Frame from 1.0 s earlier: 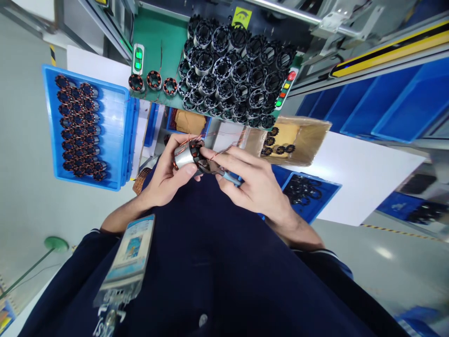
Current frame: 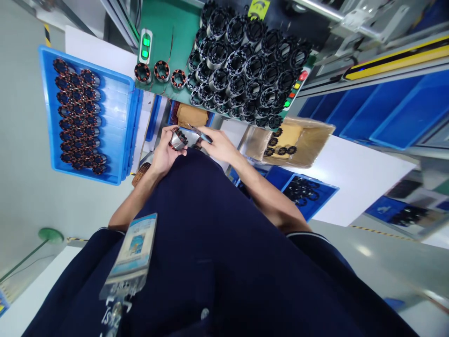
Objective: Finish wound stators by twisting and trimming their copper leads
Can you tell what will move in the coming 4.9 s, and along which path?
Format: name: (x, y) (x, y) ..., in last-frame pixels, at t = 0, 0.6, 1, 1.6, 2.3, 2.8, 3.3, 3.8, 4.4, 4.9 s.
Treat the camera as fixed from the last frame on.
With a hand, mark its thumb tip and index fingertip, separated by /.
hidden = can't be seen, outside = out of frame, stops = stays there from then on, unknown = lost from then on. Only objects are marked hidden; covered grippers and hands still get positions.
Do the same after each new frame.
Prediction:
copper-wound stator: (179, 140) (190, 149) (198, 155) (188, 144) (178, 135) (166, 140) (194, 151) (192, 164) (178, 140) (94, 144)
blue-handled wire cutters: (202, 136) (226, 167) (233, 172) (201, 143) (192, 131) (201, 131) (223, 162) (222, 173) (191, 134) (202, 140)
left hand: (173, 125)/(177, 129) (190, 162)/(190, 135) (201, 169)/(200, 141) (190, 129)/(180, 131) (180, 124)/(179, 126) (160, 125)/(160, 132) (185, 136)/(181, 138) (185, 159)/(185, 152) (178, 122)/(178, 128) (118, 136)/(111, 133)
right hand: (201, 143)/(189, 133) (219, 166)/(205, 135) (225, 169)/(209, 143) (197, 146)/(191, 145) (185, 138)/(185, 137) (198, 138)/(193, 133) (215, 163)/(201, 127) (216, 166)/(201, 140) (182, 138)/(184, 139) (192, 143)/(195, 142)

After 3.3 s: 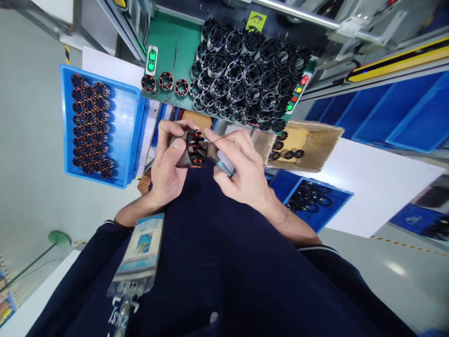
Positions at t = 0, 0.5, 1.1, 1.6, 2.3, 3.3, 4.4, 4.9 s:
copper-wound stator: (191, 150) (190, 163) (183, 142) (114, 146) (105, 155) (110, 155) stops
copper-wound stator: (149, 84) (149, 84) (149, 84) (149, 84) (149, 84) hidden (204, 142) (192, 124)
blue-handled wire cutters: (221, 162) (220, 173) (194, 139) (205, 144) (201, 143) (230, 158) (258, 156) (232, 166)
left hand: (183, 136)/(180, 139) (184, 158)/(184, 153) (182, 128)/(181, 133) (126, 141)/(119, 138) (116, 154)/(108, 150) unknown
right hand: (214, 164)/(199, 129) (215, 167)/(199, 141) (185, 142)/(188, 143) (195, 147)/(198, 146) (192, 145)/(196, 144) (222, 153)/(221, 151) (229, 148)/(222, 146) (221, 169)/(212, 162)

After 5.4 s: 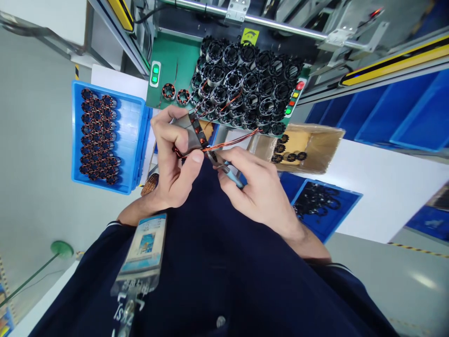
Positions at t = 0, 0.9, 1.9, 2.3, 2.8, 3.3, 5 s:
copper-wound stator: (189, 134) (181, 142) (180, 135) (181, 141) (198, 162) (206, 159) (191, 146)
blue-handled wire cutters: (227, 169) (211, 158) (194, 137) (192, 138) (224, 163) (240, 172) (201, 141)
right hand: (219, 172)/(210, 168) (197, 160)/(196, 161) (186, 127)/(193, 140) (180, 134)/(189, 144) (205, 181)/(209, 170) (214, 183)/(209, 166) (199, 149)/(197, 149)

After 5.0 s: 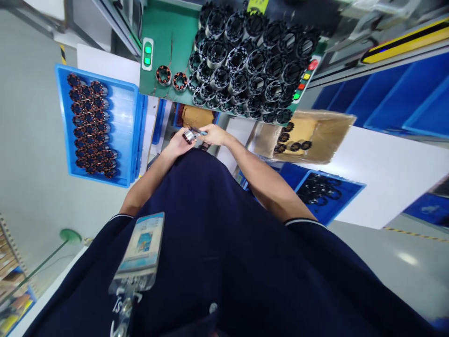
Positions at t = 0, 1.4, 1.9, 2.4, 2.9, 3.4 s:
copper-wound stator: (189, 137) (197, 158) (187, 139) (183, 137) (178, 134) (191, 153)
blue-handled wire cutters: (200, 132) (230, 169) (207, 144) (199, 132) (208, 142) (221, 163)
left hand: (190, 128)/(192, 128) (198, 152)/(190, 144) (187, 132)/(177, 127) unknown
right hand: (198, 140)/(196, 140) (223, 170)/(202, 142) (204, 148)/(190, 134) (196, 137)/(192, 137) (206, 147)/(196, 122) (218, 157)/(202, 125)

